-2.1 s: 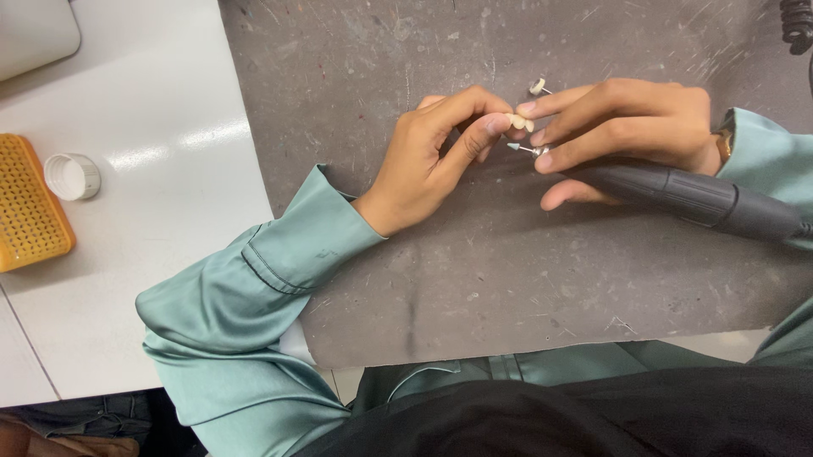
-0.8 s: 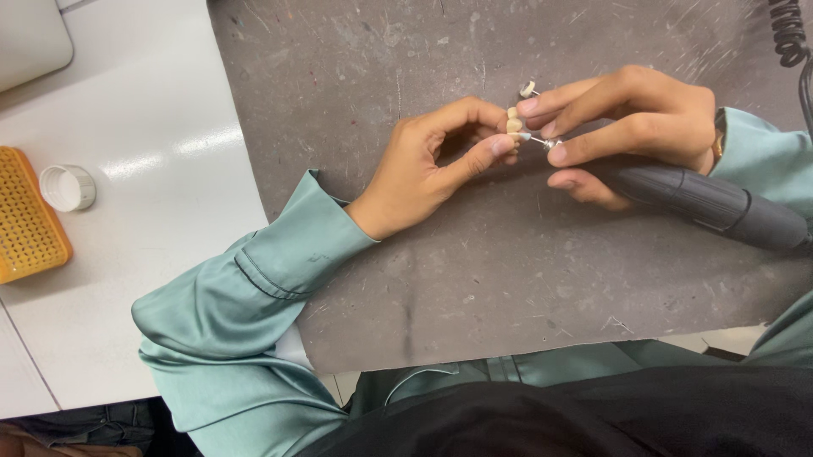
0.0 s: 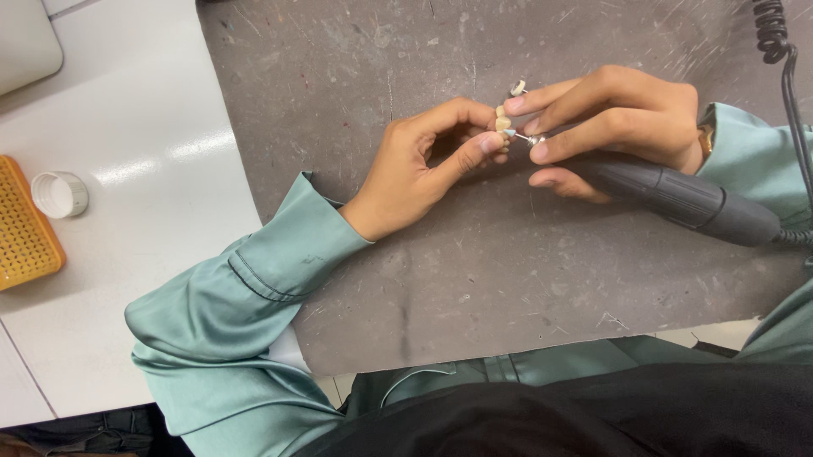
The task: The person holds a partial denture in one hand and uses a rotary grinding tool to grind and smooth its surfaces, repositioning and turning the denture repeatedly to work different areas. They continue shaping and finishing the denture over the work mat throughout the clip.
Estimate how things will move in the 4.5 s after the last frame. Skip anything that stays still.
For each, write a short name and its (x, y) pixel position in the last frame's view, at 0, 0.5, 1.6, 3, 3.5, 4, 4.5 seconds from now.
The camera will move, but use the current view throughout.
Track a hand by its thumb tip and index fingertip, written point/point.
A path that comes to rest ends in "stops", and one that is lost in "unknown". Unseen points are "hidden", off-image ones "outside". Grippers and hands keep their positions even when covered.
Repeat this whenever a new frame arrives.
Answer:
ivory partial denture: (503, 123) (500, 122) (499, 114) (480, 119) (494, 135) (508, 122) (512, 113)
dark grey rotary grinding tool: (654, 185) (656, 187) (674, 71) (649, 118) (642, 125) (668, 113) (674, 152)
left hand: (491, 144)/(502, 131) (489, 142)/(503, 130) (510, 148)/(503, 125) (485, 135)/(492, 98) (491, 148)/(485, 126) (487, 135)/(491, 118) (496, 139)/(498, 105)
right hand: (536, 180)/(544, 149) (539, 178)/(547, 149) (589, 62)/(565, 42) (541, 104)/(530, 99) (522, 136)/(527, 115) (589, 103)/(561, 59) (566, 146)/(558, 116)

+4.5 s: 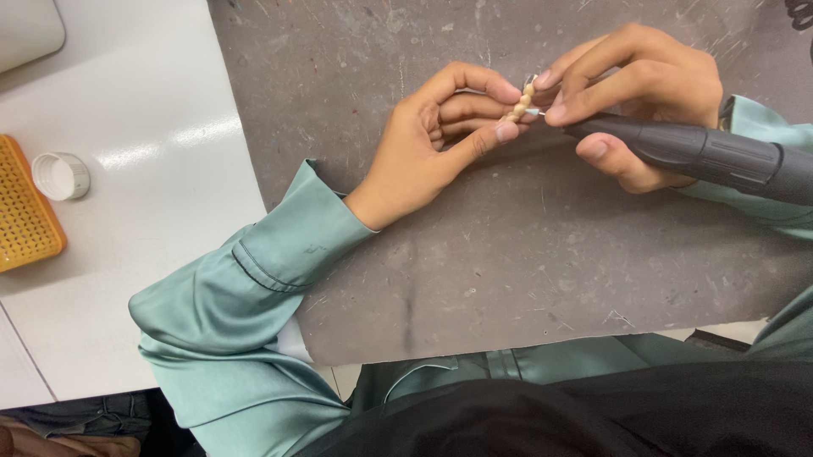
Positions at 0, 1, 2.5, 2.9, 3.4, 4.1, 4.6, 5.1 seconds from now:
ivory partial denture: (521, 105) (514, 110) (511, 107) (516, 106) (518, 108) (516, 111) (513, 113) (506, 114)
dark grey rotary grinding tool: (686, 149) (665, 174) (656, 174) (663, 174) (667, 171) (663, 171) (660, 176) (655, 179)
left hand: (503, 132)/(507, 97) (498, 136)/(489, 121) (492, 133)/(480, 125) (497, 131)/(485, 123) (499, 130)/(492, 122) (494, 133)/(489, 123) (492, 135)/(485, 127) (486, 135)/(480, 127)
right hand: (576, 141)/(568, 110) (545, 156)/(549, 128) (537, 154)/(540, 120) (540, 154)/(544, 121) (543, 156)/(548, 123) (540, 152)/(545, 118) (537, 160)/(538, 129) (531, 158)/(533, 130)

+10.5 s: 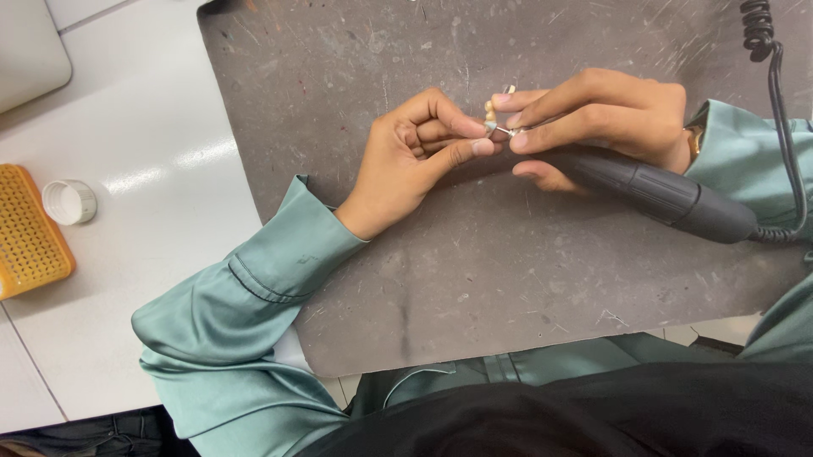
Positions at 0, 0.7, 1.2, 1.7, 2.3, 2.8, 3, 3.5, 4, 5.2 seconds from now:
ivory partial denture: (490, 117) (487, 120) (485, 106) (505, 109) (505, 110) (499, 110) (497, 109) (494, 114) (496, 113) (512, 102)
dark grey rotary grinding tool: (633, 182) (628, 185) (658, 153) (653, 169) (650, 169) (636, 179) (630, 180) (626, 186) (628, 184) (664, 155)
left hand: (475, 147)/(468, 137) (473, 149)/(465, 140) (468, 129)/(474, 103) (480, 126)/(487, 111) (482, 132)/(486, 118) (479, 131)/(481, 116) (475, 127)/(477, 118) (472, 133)/(474, 124) (476, 136)/(476, 127) (483, 125)/(495, 112)
right hand: (524, 172)/(522, 135) (518, 173)/(514, 138) (539, 138)/(547, 109) (535, 152)/(542, 125) (534, 155)/(539, 125) (525, 155)/(532, 128) (521, 154)/(527, 127) (515, 159)/(522, 132) (515, 158)/(520, 128) (552, 148)/(559, 108)

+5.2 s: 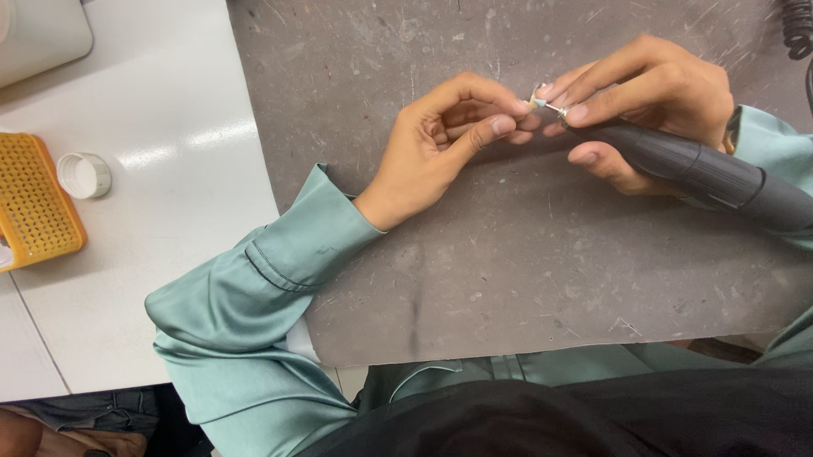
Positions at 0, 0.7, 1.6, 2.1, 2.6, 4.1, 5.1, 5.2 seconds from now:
ivory partial denture: (532, 102) (518, 112) (514, 125) (514, 124) (521, 123) (513, 123) stops
dark grey rotary grinding tool: (686, 165) (680, 157) (654, 208) (646, 205) (663, 192) (649, 200) stops
left hand: (501, 123)/(514, 111) (501, 133)/(514, 94) (495, 142)/(485, 133) (494, 141)/(484, 132) (502, 139)/(490, 133) (493, 140)/(479, 133) (493, 135)/(478, 128) (496, 136)/(481, 127)
right hand: (570, 151)/(581, 111) (564, 145)/(579, 102) (541, 166)/(546, 154) (538, 166)/(541, 152) (545, 158)/(550, 133) (538, 169)/(545, 144) stops

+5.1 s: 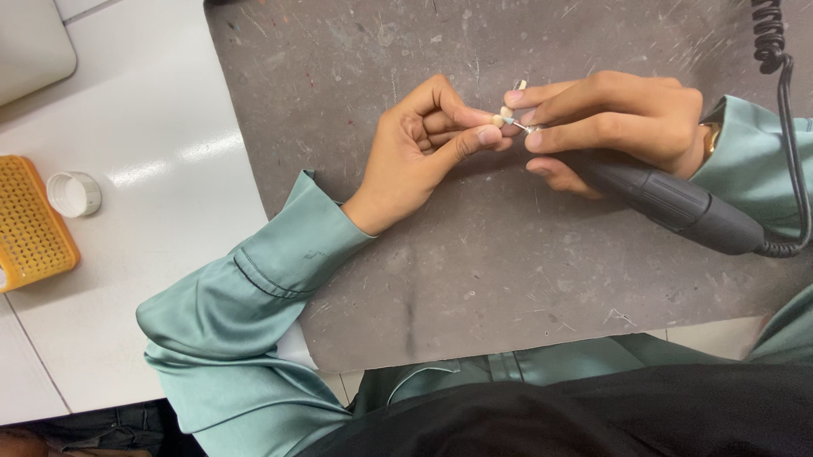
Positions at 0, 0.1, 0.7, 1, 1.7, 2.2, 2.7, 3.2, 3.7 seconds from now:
right hand: (533, 167)/(535, 141) (534, 164)/(536, 137) (531, 153)/(538, 126) (534, 160)/(537, 126) (525, 163)/(529, 134) (525, 157)/(530, 123) (525, 160)/(531, 127) (535, 161)/(540, 131) (536, 163)/(541, 131)

